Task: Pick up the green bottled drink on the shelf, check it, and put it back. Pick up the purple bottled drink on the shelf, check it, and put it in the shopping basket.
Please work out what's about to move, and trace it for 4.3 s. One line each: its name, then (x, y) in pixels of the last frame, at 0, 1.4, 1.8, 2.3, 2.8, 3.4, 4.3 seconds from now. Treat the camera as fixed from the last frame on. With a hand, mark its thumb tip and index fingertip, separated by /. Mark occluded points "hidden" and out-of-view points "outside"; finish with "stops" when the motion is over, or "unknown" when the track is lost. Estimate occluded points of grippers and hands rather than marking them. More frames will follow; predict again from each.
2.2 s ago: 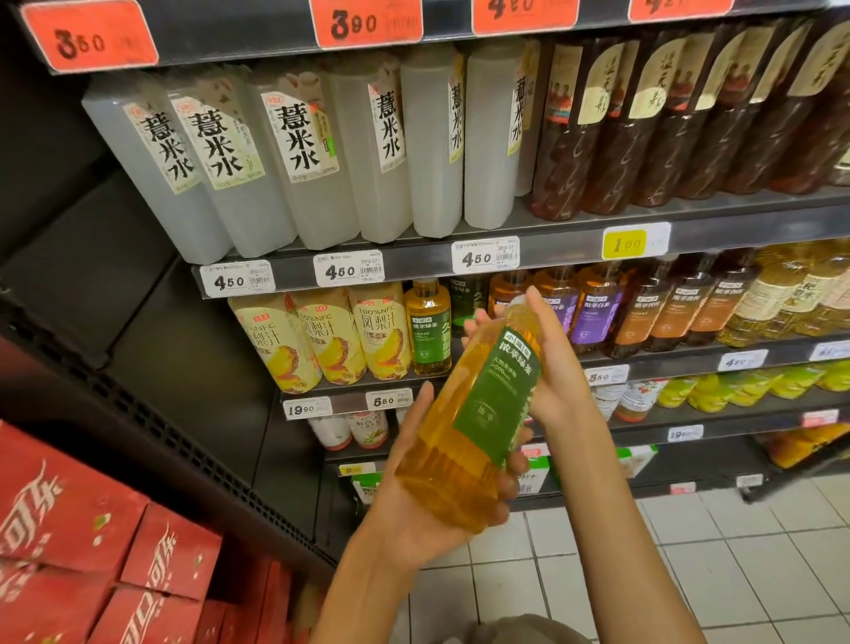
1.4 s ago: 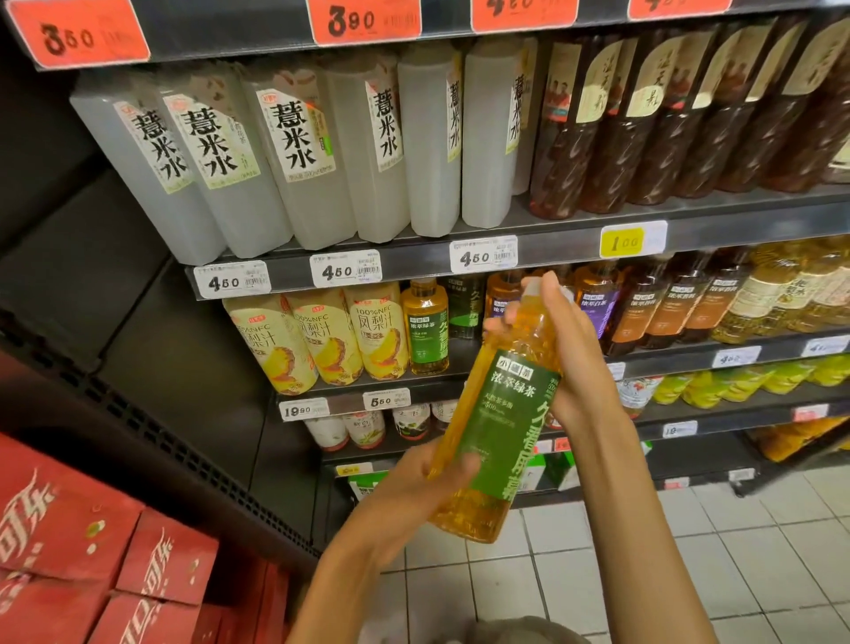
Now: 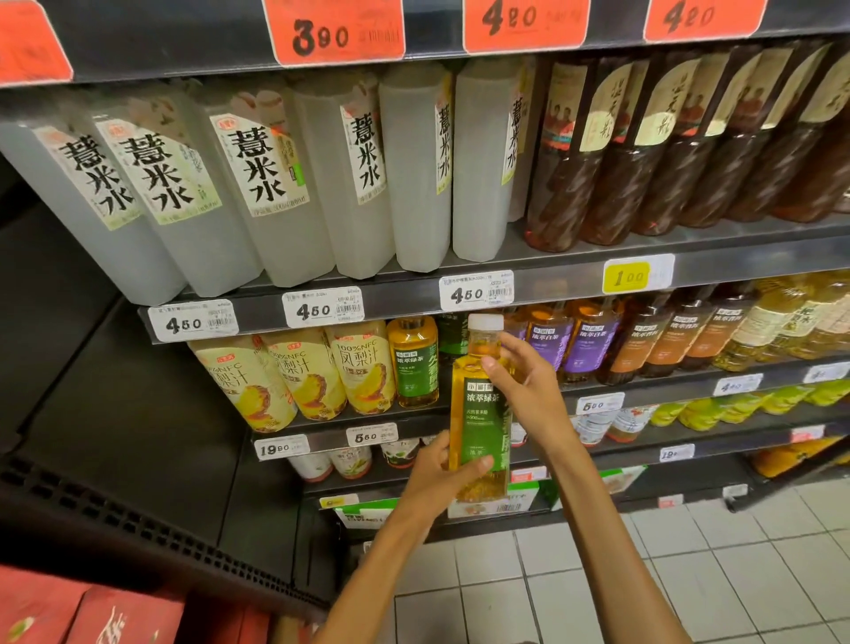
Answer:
green-label tea bottle: (481, 412) (463, 361) (462, 360) (458, 358) stops
purple-label tea bottle: (514, 325) (514, 325) (514, 325) (514, 325) (514, 325) (556, 335) (624, 419)
left hand: (493, 458)/(481, 430) (467, 394)/(455, 391) (464, 387)/(451, 389) (453, 389)/(452, 382) (489, 383)/(496, 370) (495, 400)/(481, 375) (549, 421)/(565, 424)
right hand: (481, 360)/(491, 332) (460, 345)/(475, 328) (459, 337)/(478, 330) (479, 337)/(490, 323) (510, 312)/(520, 321) (502, 318)/(518, 328) (557, 323)/(534, 337)

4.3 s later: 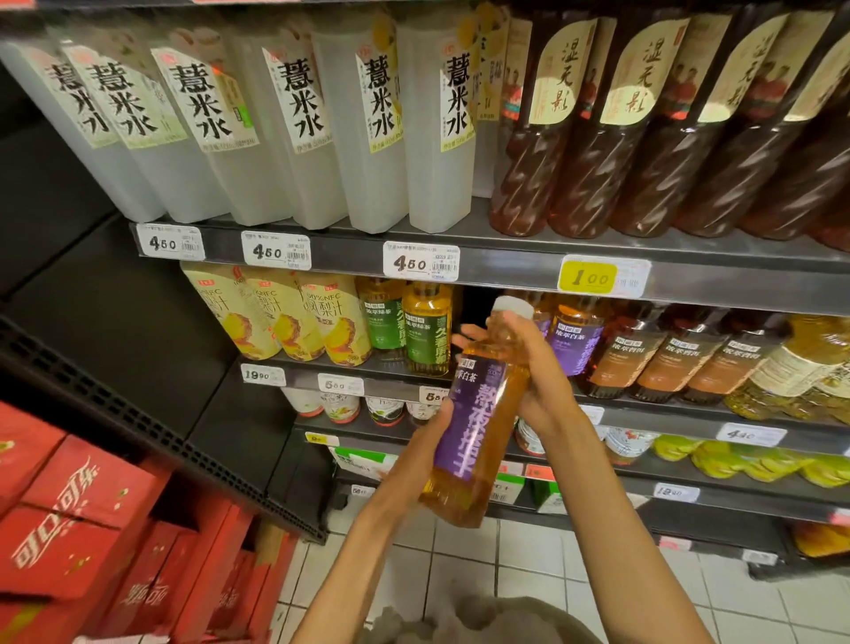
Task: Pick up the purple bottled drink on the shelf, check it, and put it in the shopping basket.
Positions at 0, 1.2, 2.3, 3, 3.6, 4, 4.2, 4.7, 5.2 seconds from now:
purple-label tea bottle: (478, 416) (464, 425) (461, 406) (465, 419) (457, 416) (467, 392) (455, 380) (473, 404) (472, 410)
left hand: (453, 406)/(483, 416) (433, 405)/(495, 452) (413, 399)/(481, 412) (415, 410)/(479, 419) (405, 484)/(446, 426) (476, 479)/(459, 396) (476, 453)/(452, 377) (476, 487)/(472, 407) (425, 422)/(471, 414)
right hand: (497, 312)/(476, 322) (520, 264)/(468, 279) (530, 242)/(503, 263) (523, 298)/(509, 327) (491, 263)/(458, 276) (460, 250)/(463, 243) (411, 363)/(414, 296) (472, 283)/(476, 250) (551, 229)/(485, 241)

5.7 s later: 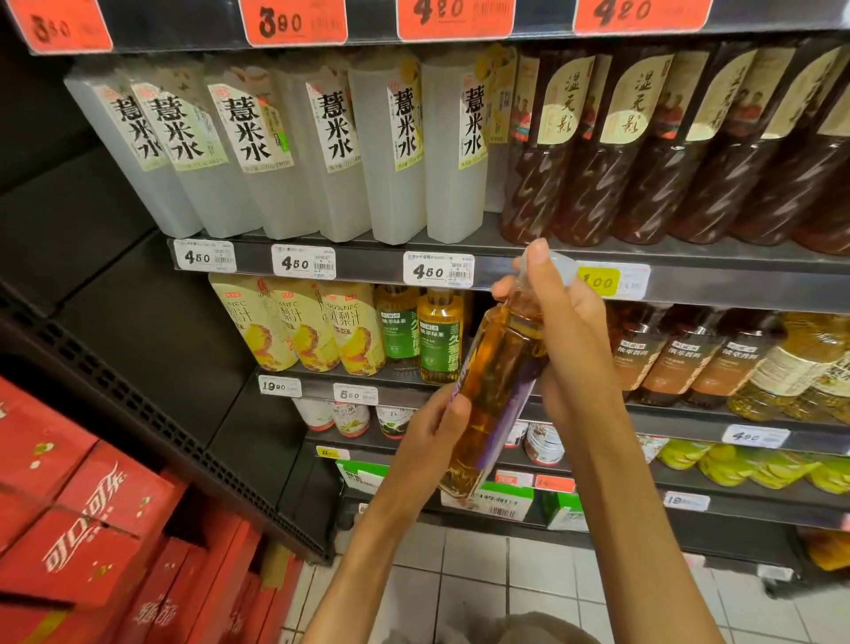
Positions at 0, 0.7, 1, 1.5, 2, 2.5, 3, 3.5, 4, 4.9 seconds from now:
purple-label tea bottle: (498, 385) (499, 381) (486, 403) (507, 408) (503, 406) (486, 366) (484, 354) (480, 347) stops
purple-label tea bottle: (536, 307) (536, 307) (536, 307) (536, 307) (536, 307) (536, 307) (536, 307) (536, 307) (536, 307) (528, 388)
left hand: (462, 378)/(498, 388) (445, 376)/(491, 380) (463, 380)/(530, 444) (499, 452)/(504, 423) (500, 438)/(493, 421) (490, 384)/(482, 376) (491, 368)/(481, 368) (485, 364)/(480, 362) (496, 381)/(498, 367) (526, 403)/(518, 378)
right hand: (531, 245)/(503, 259) (543, 240)/(518, 239) (537, 247)/(478, 249) (521, 281)/(503, 292) (504, 321)/(504, 309) (476, 315)/(486, 294) (478, 310)/(487, 307) (483, 314)/(496, 314) (538, 309)/(546, 329) (522, 301)/(559, 300)

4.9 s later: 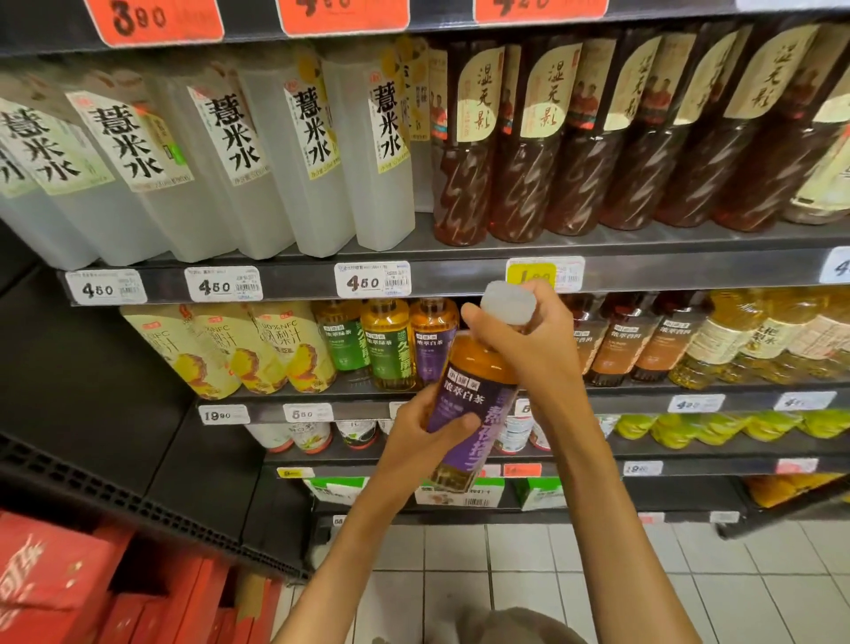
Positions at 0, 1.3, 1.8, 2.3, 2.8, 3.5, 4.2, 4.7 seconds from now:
purple-label tea bottle: (474, 398) (551, 404) outside hidden hidden hidden hidden hidden
left hand: (476, 411)/(466, 386) (489, 392)/(512, 399) (621, 632)/outside outside unknown
right hand: (459, 310)/(496, 303) (617, 296)/(629, 315) outside unknown

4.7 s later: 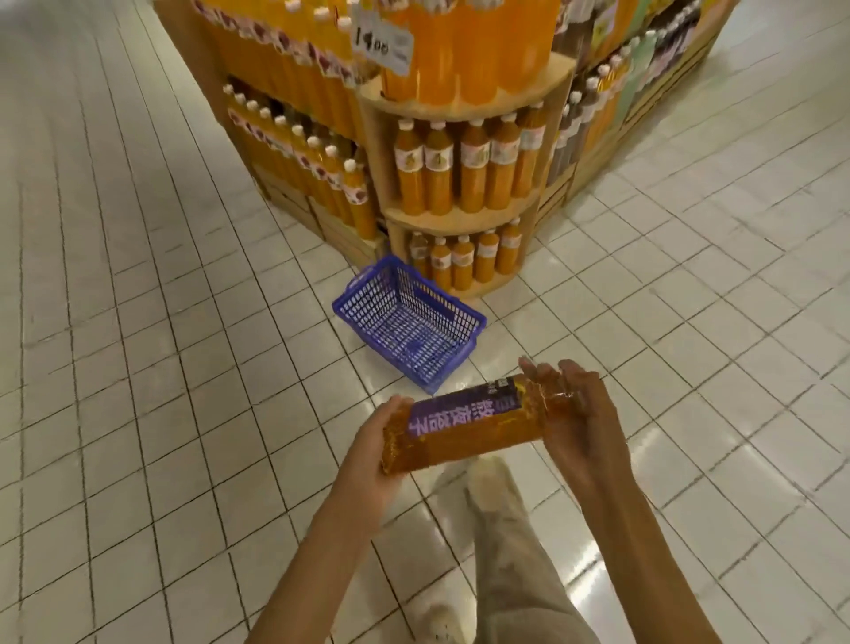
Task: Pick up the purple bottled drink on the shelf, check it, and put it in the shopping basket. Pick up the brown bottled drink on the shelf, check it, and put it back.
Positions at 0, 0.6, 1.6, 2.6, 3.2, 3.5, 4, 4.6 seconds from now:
purple-label tea bottle: (469, 421) (435, 286) (432, 313) hidden hidden hidden hidden hidden
left hand: (407, 407)/(422, 410) (422, 303)/(426, 306) (408, 317)/(412, 320) outside unknown
right hand: (560, 367)/(557, 375) (432, 281)/(431, 268) (440, 316)/(441, 313) (341, 514)/(327, 520) outside unknown

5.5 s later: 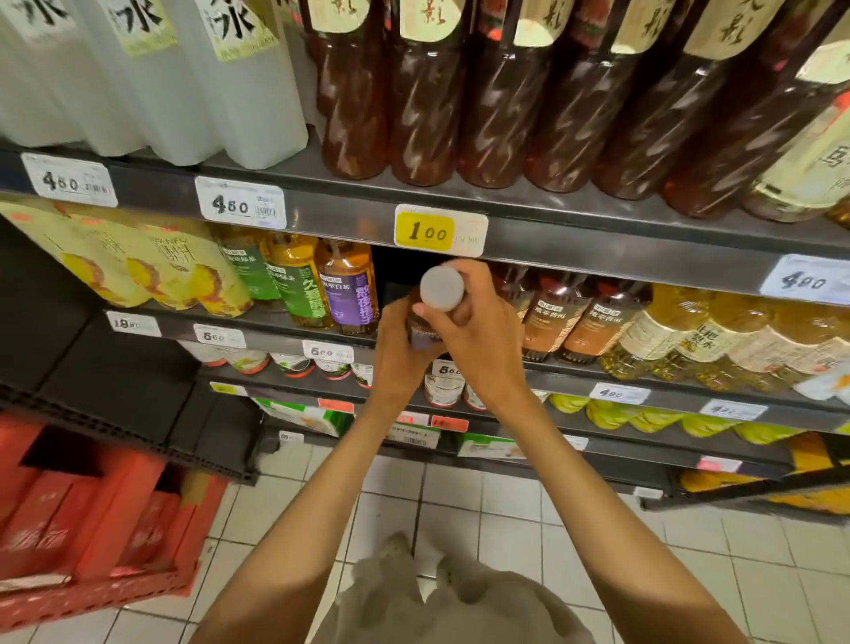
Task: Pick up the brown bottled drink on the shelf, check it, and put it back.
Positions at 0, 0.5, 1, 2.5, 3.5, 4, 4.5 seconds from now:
purple-label tea bottle: (436, 319) (471, 438) (478, 428) (503, 506) (477, 469) (516, 497) (468, 465)
left hand: (451, 333)/(426, 301) (482, 420)/(477, 422) (440, 427)/(495, 457) (459, 506)/(522, 524) (431, 512)/(536, 540) (480, 575)/(499, 514) (465, 515)/(438, 436)
right hand: (417, 301)/(447, 267) (500, 310)/(476, 305) (569, 289)/(515, 298) (614, 337)/(565, 352) (525, 355)/(504, 377) (648, 329)/(604, 354) (544, 482)/(505, 335)

